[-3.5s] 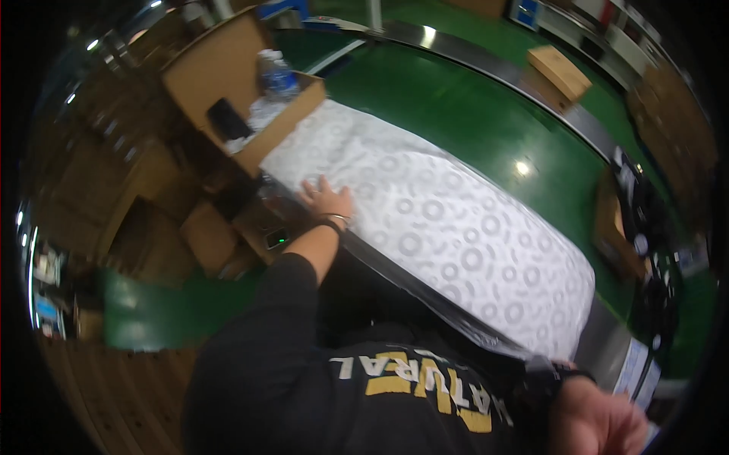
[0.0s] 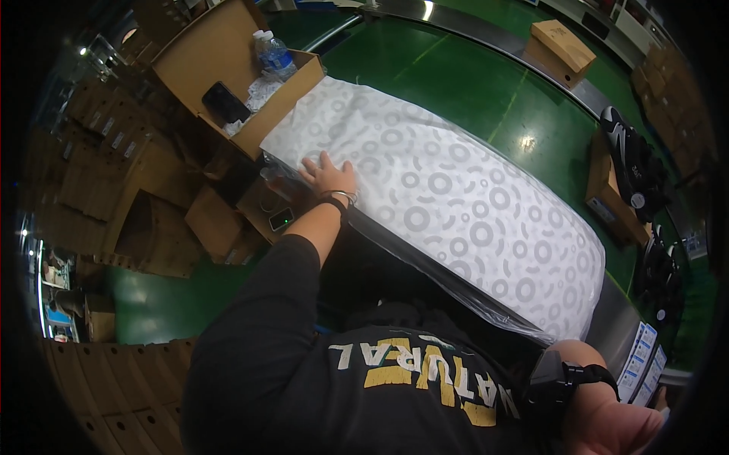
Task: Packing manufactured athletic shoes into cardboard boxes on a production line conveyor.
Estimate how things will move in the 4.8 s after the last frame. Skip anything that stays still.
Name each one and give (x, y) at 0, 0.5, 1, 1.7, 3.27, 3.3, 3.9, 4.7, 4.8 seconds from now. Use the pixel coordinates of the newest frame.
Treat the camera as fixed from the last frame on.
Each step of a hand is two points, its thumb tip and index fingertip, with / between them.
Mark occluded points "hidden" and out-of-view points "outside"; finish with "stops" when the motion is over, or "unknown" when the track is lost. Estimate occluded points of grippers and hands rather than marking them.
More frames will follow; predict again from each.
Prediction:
black sneaker with round tag: (627, 165) (627, 165) (627, 165) (627, 165) (627, 165) (627, 165) (627, 165) (599, 154) (579, 136)
black sneaker with white stripes: (647, 163) (647, 163) (647, 163) (647, 163) (647, 163) (647, 163) (647, 163) (626, 158) (608, 152)
brown 361 kids shoebox: (609, 199) (609, 199) (609, 199) (609, 199) (609, 199) (609, 199) (609, 199) (588, 190) (571, 177)

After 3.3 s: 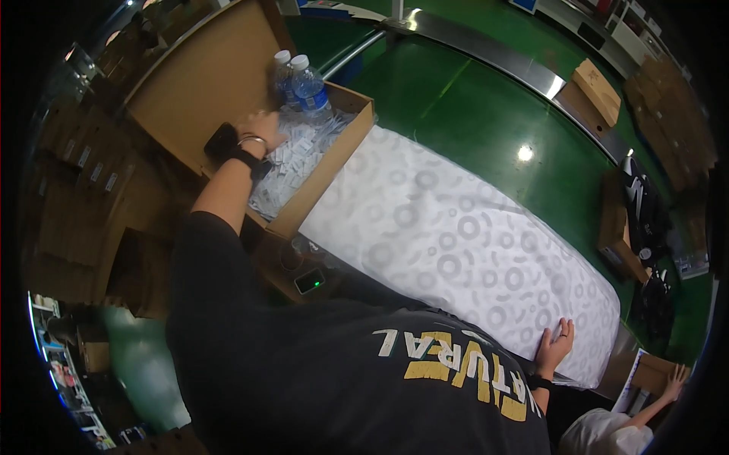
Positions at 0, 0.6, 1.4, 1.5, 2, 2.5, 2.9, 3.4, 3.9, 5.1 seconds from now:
black sneaker with round tag: (639, 210) (639, 210) (622, 209) (609, 194) (605, 181) (595, 293) (522, 261) (510, 270) (519, 273) hidden
black sneaker with white stripes: (655, 210) (655, 210) (644, 214) (632, 211) (617, 191) (617, 191) (617, 191) (617, 191) (617, 191) (624, 221)
brown 361 kids shoebox: (616, 231) (616, 231) (609, 243) (598, 235) (600, 209) stops
white patterned tissue sheet: (461, 243) (461, 243) (461, 243) (461, 243) (461, 243) (461, 243) (461, 243) (461, 243) (427, 232) (501, 288)
left hand: (283, 137)/(272, 120) (422, 156)/(422, 140) (542, 145)/(540, 136) (538, 180)/(538, 170) (540, 221)/(544, 202) (535, 266)/(562, 223) (449, 225)/(440, 208) (362, 211)/(343, 188) (436, 178)/(429, 151) (522, 291)/(542, 269)
right hand: (549, 333)/(564, 320) (552, 335)/(567, 324) (614, 233)/(619, 263) (598, 219)/(605, 249) (619, 194)/(626, 184) (655, 305)/(671, 266) (571, 219)/(570, 209) (547, 235)/(548, 225) (569, 225)/(577, 214) (663, 229)/(656, 225)

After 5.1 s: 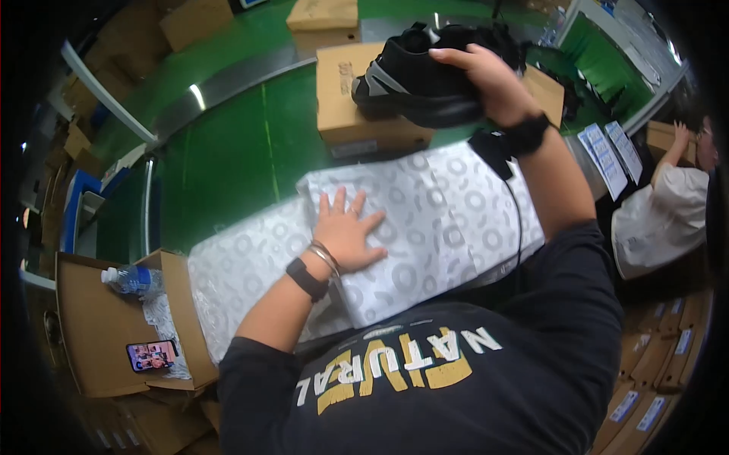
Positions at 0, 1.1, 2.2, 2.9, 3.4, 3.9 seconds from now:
black sneaker with white stripes: (421, 82) (426, 224) hidden hidden hidden hidden
brown 361 kids shoebox: (364, 108) (364, 108) (331, 103) (344, 106) (324, 109) (302, 88)
white patterned tissue sheet: (404, 233) (368, 236) (384, 222) (384, 222) (384, 222) (341, 195)
brown 361 kids shoebox: (544, 97) (544, 97) (544, 97) (527, 99) (475, 87) (436, 68)
black sneaker with round tag: (475, 57) (475, 57) (475, 57) (505, 66) hidden hidden
left hand: (380, 251)/(380, 213) (294, 151)/(293, 160) (262, 144)/(265, 168) (296, 170)/(303, 168) (276, 177)/(275, 175) (314, 250)/(280, 206)
right hand: (433, 51)/(429, 56) (529, 193)/(533, 194) (379, 137)/(360, 118) (551, 112)/(563, 120) (452, 101)/(461, 102) (416, 218)/(404, 167)

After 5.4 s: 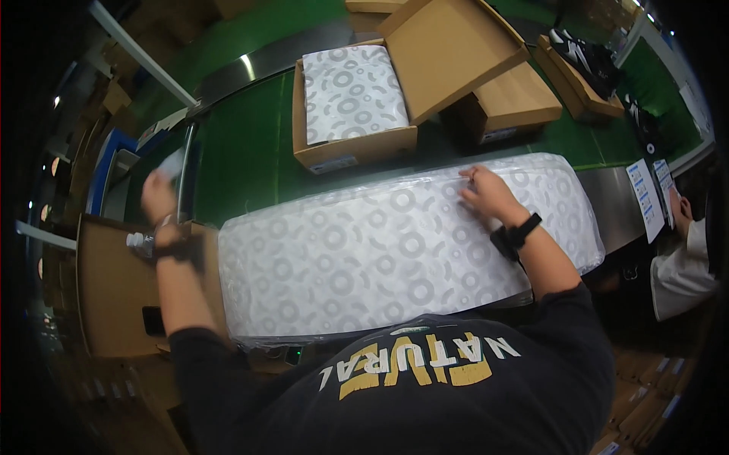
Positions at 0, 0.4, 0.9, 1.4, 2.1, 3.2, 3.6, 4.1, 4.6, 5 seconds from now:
brown 361 kids shoebox: (355, 119) (335, 104) (335, 102) (228, 130) (190, 154) stops
brown 361 kids shoebox: (507, 105) (507, 105) (490, 80) (417, 99) stops
black sneaker with round tag: hidden (446, 26) (446, 25) (422, 29) (439, 70) (323, 120) (397, 241) (393, 236) (376, 273) hidden
black sneaker with white stripes: (540, 44) (540, 44) (483, 30) (457, 67) stops
white patterned tissue sheet: (399, 250) (399, 250) (399, 250) (399, 250) (399, 250) (399, 250) (399, 250) (335, 257) (318, 241) (426, 237)
left hand: (161, 172)/(159, 169) (266, 110)/(271, 129) (418, 140)/(421, 101) (279, 160)/(264, 142) (408, 64)/(392, 41) (288, 204)/(276, 172) (265, 299)/(245, 293) (263, 301)/(239, 298) (298, 254)/(310, 235) (401, 251)/(403, 210)
right hand: (461, 196)/(461, 173) (380, 149)/(375, 109) (495, 103)/(527, 116) (453, 40)/(443, 6) (480, 71)/(470, 66) (329, 105)/(322, 40) (395, 175)/(390, 162) (393, 176)/(388, 162) (320, 186)/(331, 153) (491, 204)/(502, 174)

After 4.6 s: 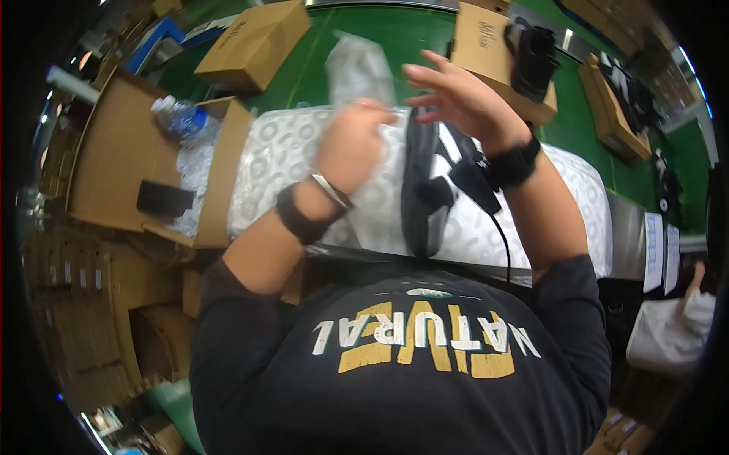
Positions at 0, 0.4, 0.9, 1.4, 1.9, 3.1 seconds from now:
black sneaker with white stripes: (531, 57) (531, 57) (547, 65) (511, 195) (511, 195) hidden
white patterned tissue sheet: (370, 148) (470, 186) (469, 191) (452, 192) (445, 192) (456, 185)
left hand: (363, 137)/(384, 122) (460, 173)/(473, 138) (452, 192)/(464, 157) (446, 187)/(459, 153) (448, 185)/(462, 150) (419, 65)/(404, 72)
right hand: (419, 78)/(426, 66) (532, 181)/(548, 162) (565, 69)/(566, 59) (554, 225)/(560, 216) (594, 236)/(591, 240) (523, 108)/(536, 87)

